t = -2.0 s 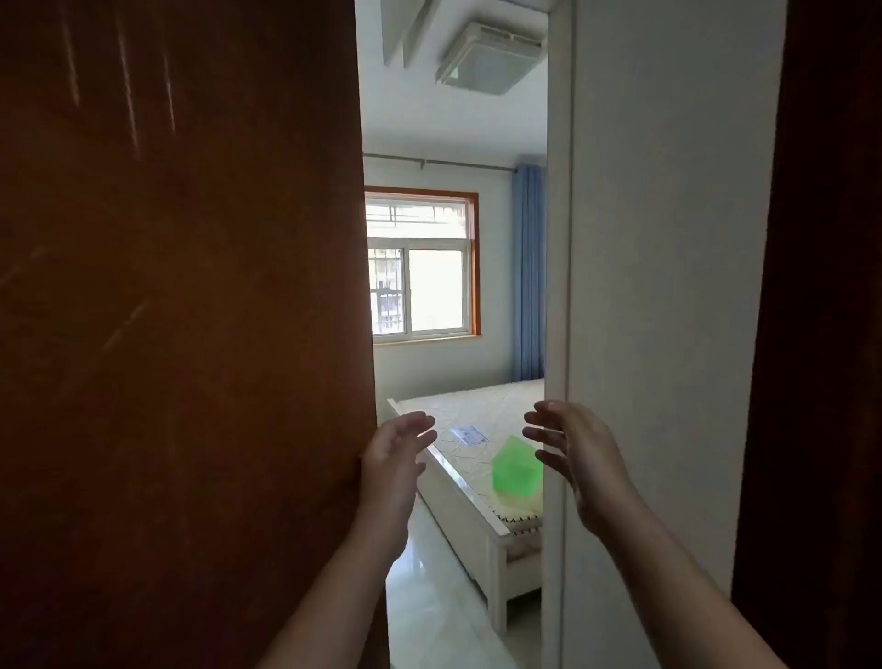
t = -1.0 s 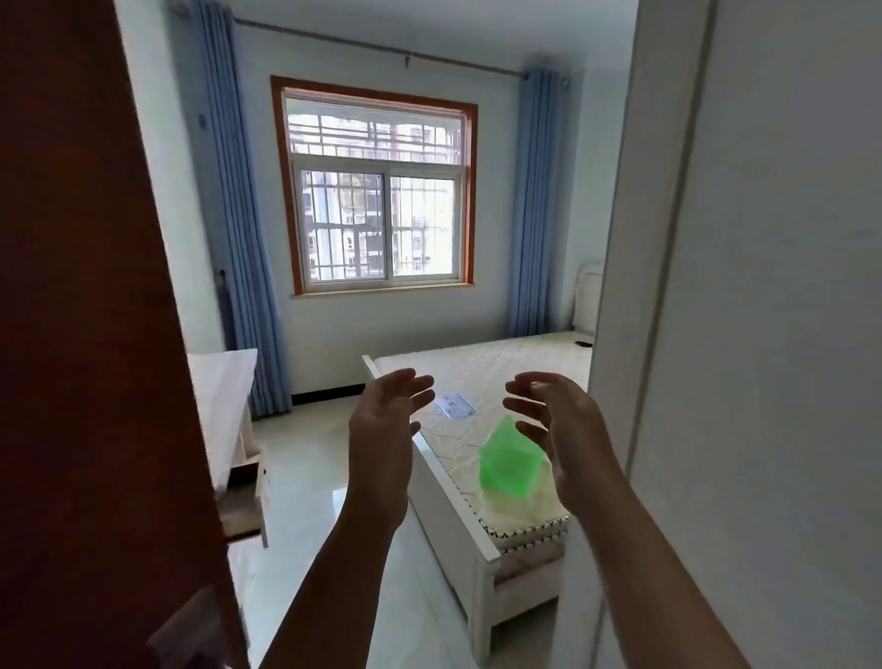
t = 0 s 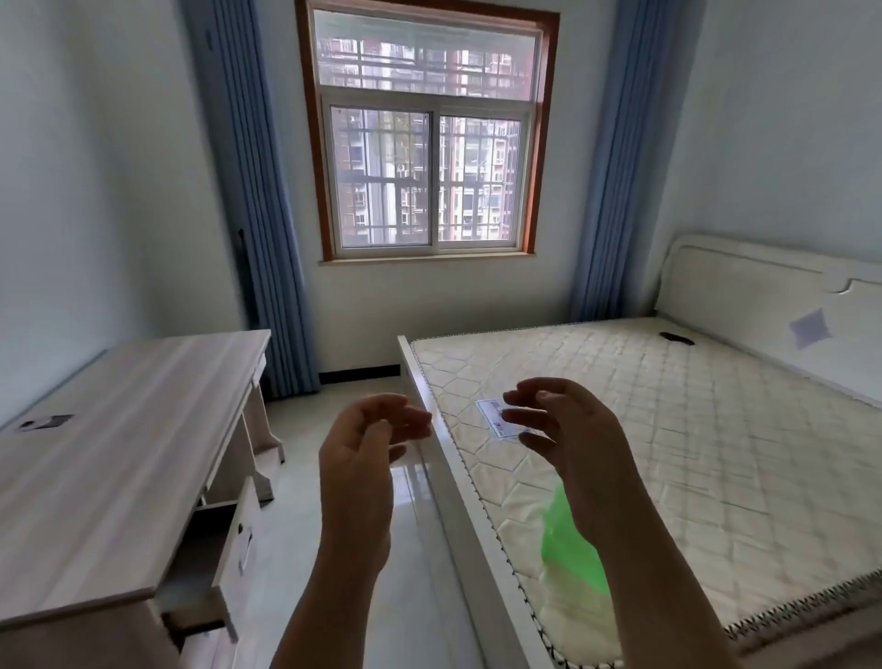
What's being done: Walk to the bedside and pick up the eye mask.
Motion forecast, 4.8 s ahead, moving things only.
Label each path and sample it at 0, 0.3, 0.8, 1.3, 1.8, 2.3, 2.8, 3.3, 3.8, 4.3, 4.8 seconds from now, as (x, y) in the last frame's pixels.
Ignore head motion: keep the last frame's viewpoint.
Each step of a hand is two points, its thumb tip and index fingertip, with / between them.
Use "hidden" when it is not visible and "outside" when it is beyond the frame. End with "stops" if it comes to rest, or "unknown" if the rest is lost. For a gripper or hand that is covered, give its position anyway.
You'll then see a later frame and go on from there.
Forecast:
left hand: (380, 421)/(409, 405) (375, 362)/(398, 351) (382, 298)/(397, 288) (352, 288)/(363, 281) (334, 273)/(342, 267) (360, 242)/(367, 237) (354, 239)/(359, 234) (341, 224)/(346, 220) (352, 225)/(356, 221) (378, 216)/(380, 212) (393, 214)/(395, 210)
right hand: (535, 395)/(512, 389) (484, 346)/(468, 341) (442, 302)/(432, 298) (394, 280)/(385, 276) (368, 255)/(361, 251) (384, 236)/(378, 232) (379, 236)/(374, 232) (358, 220)/(354, 217) (368, 221)/(364, 218) (390, 214)/(386, 211) (403, 212)/(400, 209)

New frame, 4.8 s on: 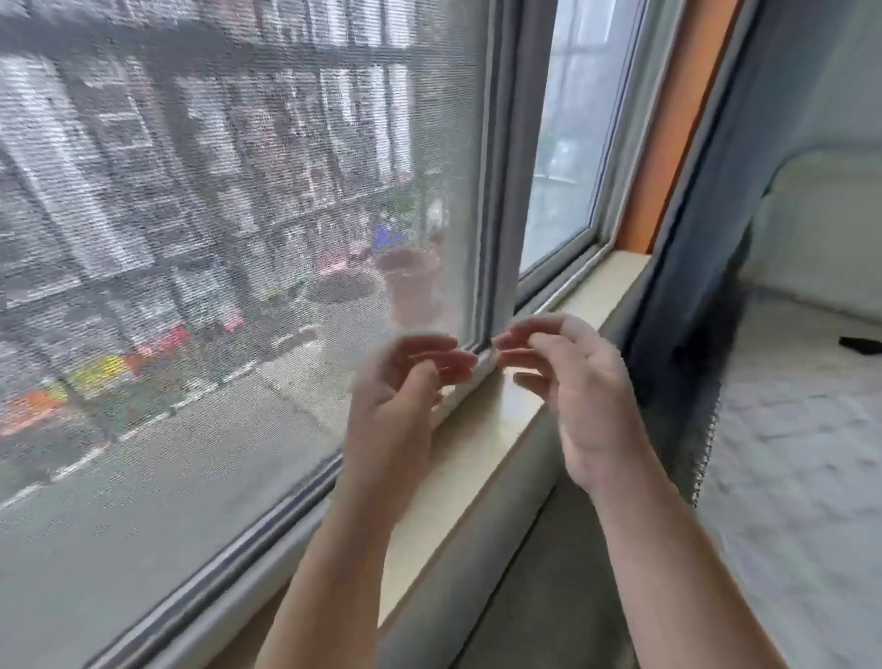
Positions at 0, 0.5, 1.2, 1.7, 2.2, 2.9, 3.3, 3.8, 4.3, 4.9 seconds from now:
left hand: (432, 366)/(463, 347) (560, 330)/(589, 315) (719, 261)/(744, 247) (771, 256)/(797, 247) (780, 202)/(801, 193) (784, 196)/(803, 186) (817, 175)/(835, 167) (830, 178)/(846, 172) (839, 179)/(852, 173) (838, 154)/(848, 147)
right hand: (525, 336)/(507, 328) (651, 337)/(632, 325) (818, 274)/(806, 259) (867, 277)/(856, 261) (839, 211)/(831, 199) (842, 203)/(833, 192) (870, 182)/(864, 172) outside/(881, 179) outside (877, 156)/(871, 149)

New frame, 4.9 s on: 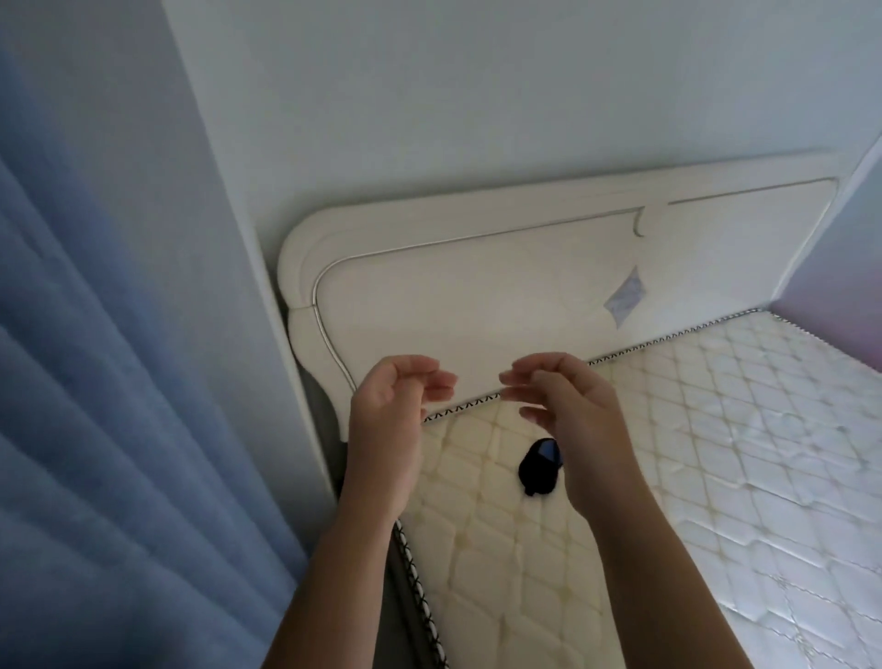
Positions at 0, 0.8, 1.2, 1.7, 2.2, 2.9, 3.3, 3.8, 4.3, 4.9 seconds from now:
left hand: (422, 380)/(443, 366) (393, 331)/(413, 320) (397, 335)/(417, 324) (403, 328)/(421, 315) (387, 286)/(399, 274) (385, 346)/(393, 336) (403, 382)/(412, 375) (491, 414)/(502, 405) (519, 431)/(528, 423) (525, 462)/(532, 455)
right hand: (532, 377)/(513, 369) (485, 323)/(464, 314) (491, 323)/(470, 314) (501, 313)/(482, 304) (458, 269)/(442, 260) (431, 319)/(418, 314) (452, 342)/(444, 341) (533, 380)/(529, 377) (555, 402)/(552, 400) (563, 439)/(555, 438)

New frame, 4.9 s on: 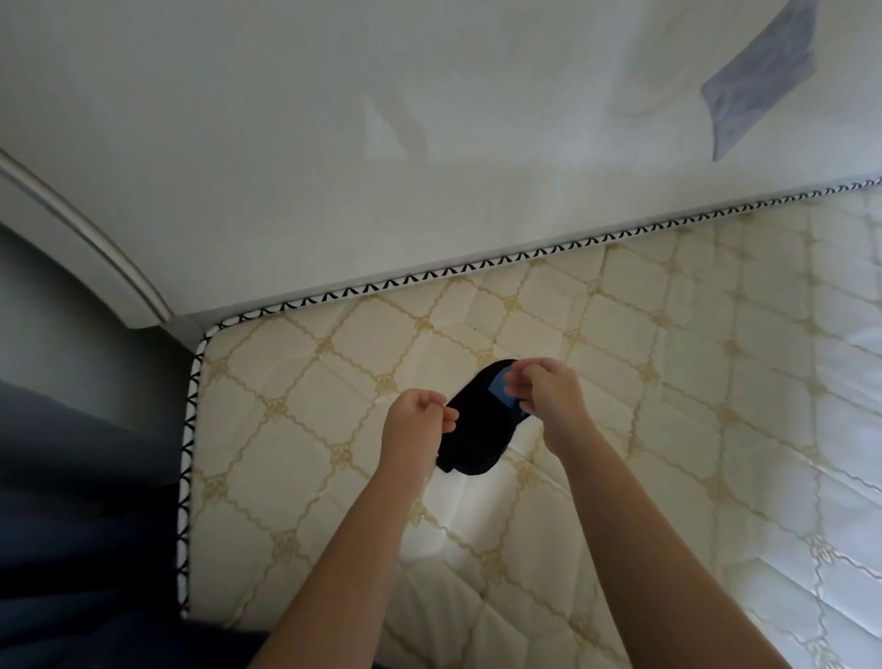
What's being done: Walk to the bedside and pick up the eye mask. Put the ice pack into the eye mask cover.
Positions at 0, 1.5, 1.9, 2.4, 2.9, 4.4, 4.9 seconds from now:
black eye mask cover: (484, 417) (491, 413) (485, 407) (489, 410) (489, 410) (382, 320) (168, 317)
left hand: (428, 415)/(446, 402) (449, 430)/(457, 419) (444, 429)/(455, 415) (448, 450)/(451, 439) (452, 457)/(449, 458) (345, 268)/(349, 293) (41, 221)/(39, 255)
right hand: (529, 374)/(511, 368) (519, 400)/(533, 407) (520, 369)/(514, 372) (518, 392)/(522, 385) (485, 431)/(486, 414) (412, 361)/(414, 346) (228, 284)/(215, 254)

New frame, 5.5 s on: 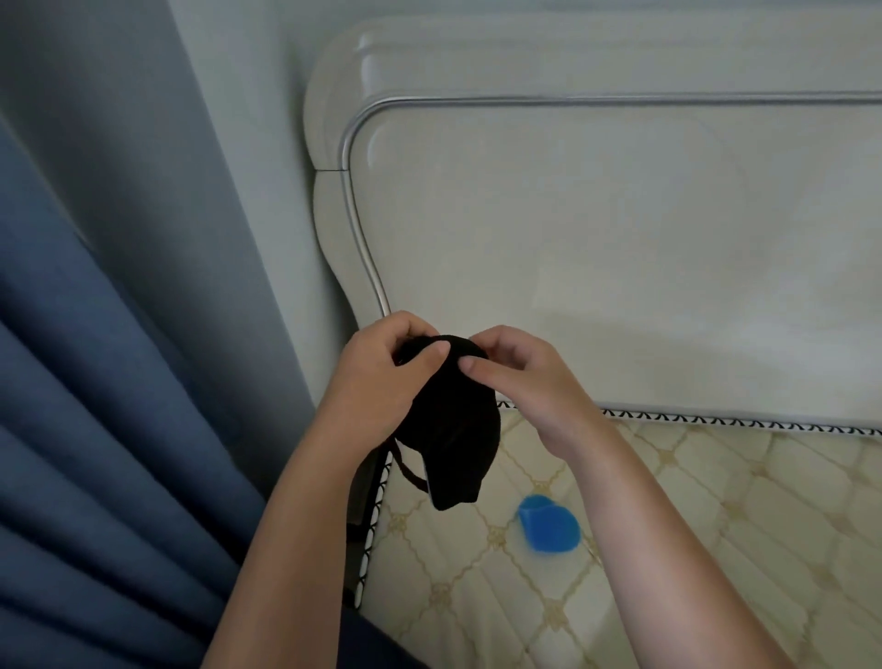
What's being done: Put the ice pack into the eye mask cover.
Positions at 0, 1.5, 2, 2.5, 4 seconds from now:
black eye mask cover: (451, 417) (360, 388) (352, 389) (350, 383) (392, 381)
left hand: (442, 336)/(447, 343) (351, 381)/(343, 345) (339, 386)/(330, 340) (355, 374)/(348, 351) (393, 373)/(385, 327)
right hand: (455, 360)/(453, 354) (384, 361)/(376, 342) (362, 395)/(359, 337) (378, 340)/(364, 348) (413, 363)/(405, 352)

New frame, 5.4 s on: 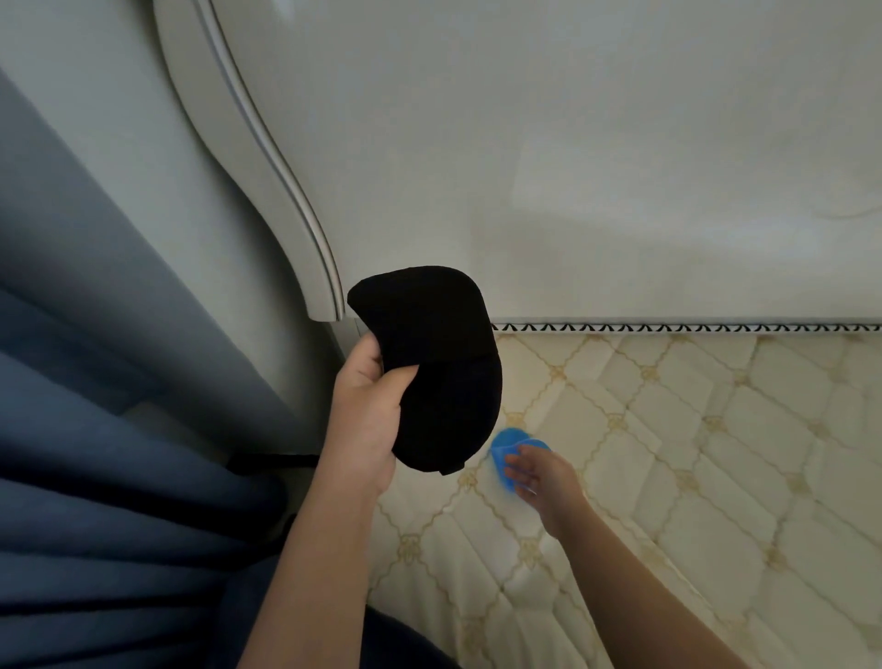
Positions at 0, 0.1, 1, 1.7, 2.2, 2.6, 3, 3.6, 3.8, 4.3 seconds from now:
black eye mask cover: (437, 367) (442, 367) (424, 369) (422, 378) (394, 383) (351, 394) (257, 397) (154, 373) (147, 357) (159, 327)
blue gel ice pack: (514, 452) (514, 452) (526, 453) (523, 418) (507, 371) (483, 348) (437, 338) (319, 391) (295, 426) (298, 419)
left hand: (428, 351)/(427, 310) (432, 352)/(432, 308) (414, 353)/(413, 311) (413, 357)/(408, 318) (387, 358)/(378, 313) (329, 365)/(320, 323) (227, 366)/(202, 331) (150, 339)/(110, 306) (165, 346)/(151, 312) (166, 323)/(152, 303)
right hand: (516, 455)/(513, 451) (523, 464)/(520, 463) (527, 464)/(528, 473) (535, 423)/(529, 421) (538, 366)/(522, 355) (506, 319)/(479, 315) (430, 285)/(404, 283) (214, 348)/(205, 348) (160, 390)/(171, 384) (182, 408)/(198, 406)

